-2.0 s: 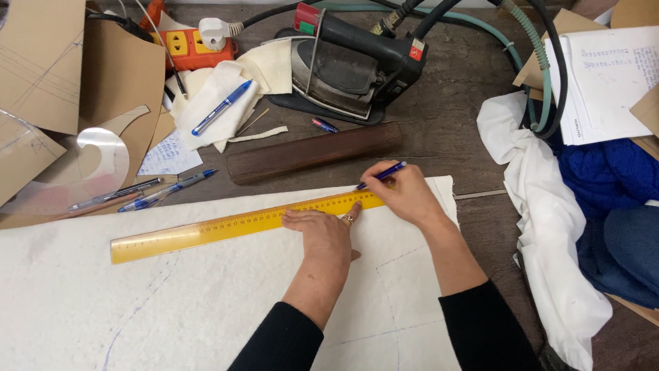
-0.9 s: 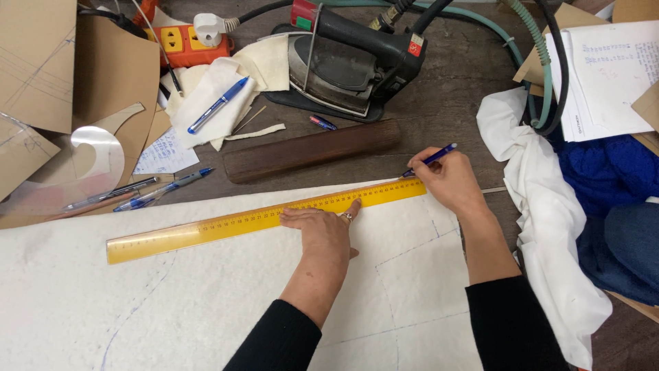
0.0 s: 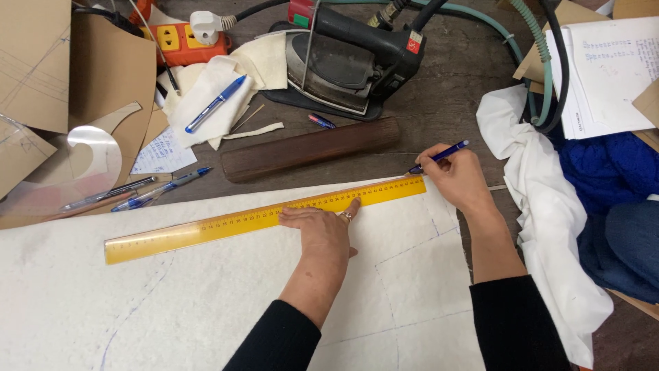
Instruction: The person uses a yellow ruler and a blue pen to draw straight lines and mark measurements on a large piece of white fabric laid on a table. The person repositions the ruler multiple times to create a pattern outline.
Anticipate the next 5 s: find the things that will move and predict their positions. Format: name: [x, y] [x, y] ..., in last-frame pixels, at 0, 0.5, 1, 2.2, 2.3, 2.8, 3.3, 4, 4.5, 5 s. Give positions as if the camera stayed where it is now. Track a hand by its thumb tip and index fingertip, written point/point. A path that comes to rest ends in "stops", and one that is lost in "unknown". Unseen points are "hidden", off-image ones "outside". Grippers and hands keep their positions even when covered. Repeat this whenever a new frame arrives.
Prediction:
yellow ruler: [266, 217] [266, 217] [267, 213] [276, 338] [276, 338] [276, 338] [276, 338] [286, 336] [368, 318] outside
dark blue pen with silver tip: [439, 157] [451, 154] [486, 306] outside outside outside outside outside outside outside
left hand: [353, 252]/[350, 203] [352, 250]/[351, 200] [262, 227]/[262, 201] outside outside outside outside [281, 344]/[270, 316] [338, 334]/[322, 334] outside
right hand: [425, 158]/[418, 157] [439, 156]/[434, 155] [477, 301]/[462, 287] outside outside outside outside outside outside outside

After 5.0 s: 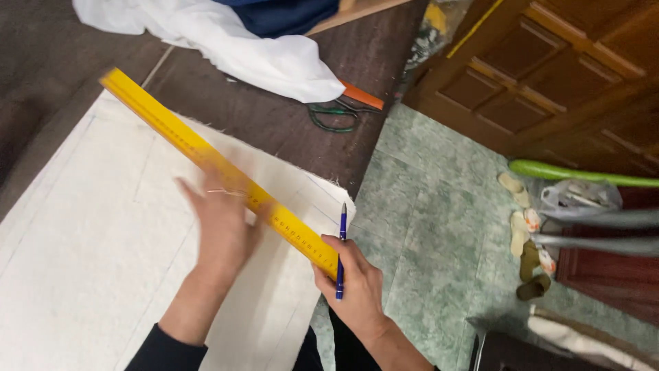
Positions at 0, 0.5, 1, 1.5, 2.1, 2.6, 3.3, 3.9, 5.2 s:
yellow ruler: [235, 181] [238, 146] [240, 139] [242, 141] [245, 143] [245, 145] [246, 145] [246, 145] [268, 328]
dark blue pen with silver tip: [341, 251] [415, 231] [383, 247] [376, 246] [375, 246] [376, 246] [376, 247] [382, 243] [367, 166]
left hand: [265, 203]/[246, 169] [313, 193]/[307, 184] [314, 191]/[307, 184] [314, 189]/[306, 183] [315, 189]/[307, 183] [314, 191]/[305, 184] [312, 190]/[304, 183] [313, 189]/[305, 182] outside
right hand: [317, 263]/[326, 239] [415, 225]/[404, 210] [371, 236]/[367, 229] [367, 238]/[359, 232] [368, 238]/[360, 233] [369, 237]/[361, 232] [366, 238]/[359, 234] [375, 234]/[367, 227] [350, 175]/[353, 165]

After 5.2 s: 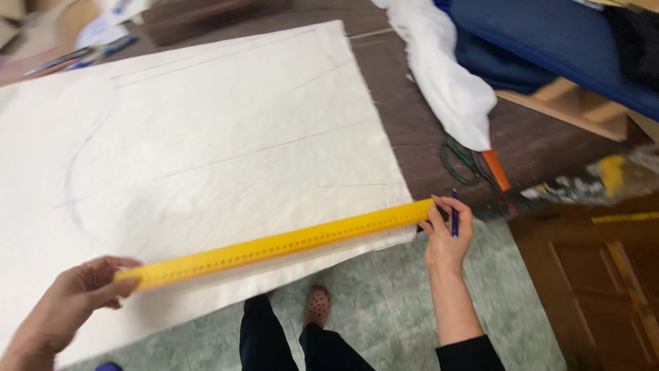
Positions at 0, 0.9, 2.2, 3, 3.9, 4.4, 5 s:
yellow ruler: [280, 244] [266, 263] [272, 264] [273, 262] [281, 264] [280, 264] [264, 263]
dark blue pen with silver tip: [454, 213] [431, 232] [420, 232] [420, 232] [420, 235] [414, 232] [163, 331]
left hand: [135, 282]/[144, 271] [124, 293]/[119, 295] [127, 297]/[122, 299] [128, 297]/[123, 298] [198, 283]/[242, 280] [205, 278]/[246, 280] [197, 284]/[242, 280]
right hand: [433, 208]/[444, 203] [416, 229]/[417, 224] [404, 232]/[408, 227] [404, 232]/[408, 227] [405, 234]/[407, 227] [401, 232]/[403, 223] [149, 328]/[147, 323]

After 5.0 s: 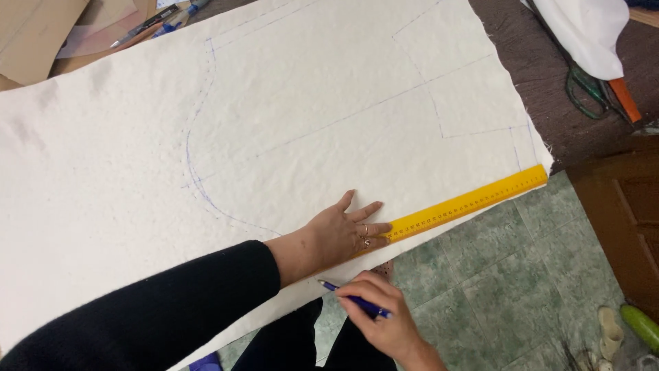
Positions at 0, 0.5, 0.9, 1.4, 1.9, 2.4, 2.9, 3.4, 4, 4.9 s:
yellow ruler: [410, 225] [414, 223] [415, 222] [411, 225] [408, 225] [409, 224] [409, 227] [405, 227] [429, 217] [453, 211]
dark blue pen with silver tip: [355, 299] [341, 300] [348, 298] [361, 292] [382, 281] [419, 265] [391, 277] [484, 253] [445, 267] [435, 264]
left hand: [344, 253]/[387, 244] [351, 250]/[395, 241] [353, 249]/[396, 240] [351, 253]/[396, 239] [351, 251]/[395, 239] [360, 248]/[397, 238] [350, 252]/[392, 238] [358, 242]/[385, 238] [403, 234]/[431, 228] [402, 219]/[443, 218]
right hand: [339, 297]/[337, 293] [327, 295]/[324, 293] [334, 293]/[332, 292] [347, 286]/[347, 285] [369, 276]/[369, 275] [407, 260]/[404, 253] [378, 273]/[375, 266] [471, 250]/[465, 242] [433, 257]/[429, 254] [425, 261]/[429, 253]

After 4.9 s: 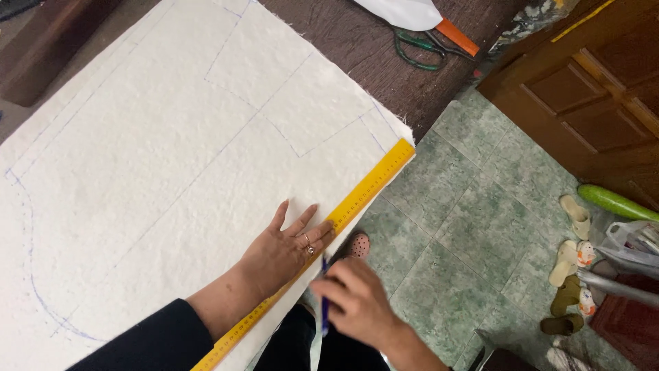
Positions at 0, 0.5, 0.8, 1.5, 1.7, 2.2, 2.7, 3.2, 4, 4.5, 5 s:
yellow ruler: [333, 226] [327, 231] [327, 230] [323, 241] [325, 239] [330, 237] [332, 231] [338, 229] [341, 226] [342, 227] [342, 215]
dark blue pen with silver tip: [324, 295] [403, 202] [424, 203] [366, 258] [400, 210] [422, 189] [445, 171] [435, 180] [441, 171] [452, 164] [488, 152]
left hand: [285, 259]/[327, 236] [274, 269]/[319, 238] [301, 255]/[314, 248] [323, 230]/[358, 206] [310, 230]/[353, 203] [311, 227]/[353, 201] [328, 222]/[351, 205] [352, 192]/[380, 178] [349, 192]/[381, 176] [346, 195]/[380, 176] [330, 229]/[334, 191]
right hand: [317, 293]/[312, 288] [385, 203]/[380, 198] [411, 197]/[405, 194] [355, 260]/[348, 252] [387, 215]/[382, 210] [410, 186]/[402, 185] [431, 166]/[423, 167] [424, 175]/[416, 177] [429, 168]/[421, 167] [438, 159]/[431, 159] [480, 147]/[468, 149]

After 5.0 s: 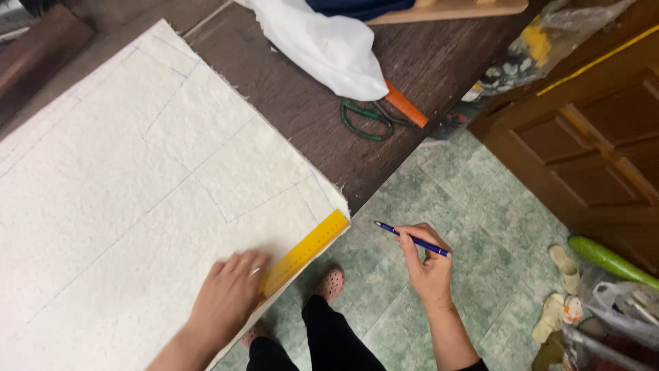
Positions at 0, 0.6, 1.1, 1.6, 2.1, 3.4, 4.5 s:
yellow ruler: [276, 278] [241, 287] [257, 293] [258, 294] [257, 296] [139, 277] [169, 263]
dark blue pen with silver tip: [413, 239] [418, 231] [410, 240] [384, 247] [370, 252] [369, 217] [252, 115]
left hand: [262, 292]/[269, 253] [233, 298]/[229, 294] [252, 305]/[255, 280] [251, 305]/[257, 278] [251, 304]/[256, 279] [133, 290]/[126, 272] [161, 275]/[159, 255]
right hand: [405, 234]/[396, 231] [410, 229]/[399, 224] [402, 238]/[392, 233] [372, 245]/[363, 241] [359, 252]/[350, 247] [360, 214]/[350, 204] [235, 118]/[230, 121]

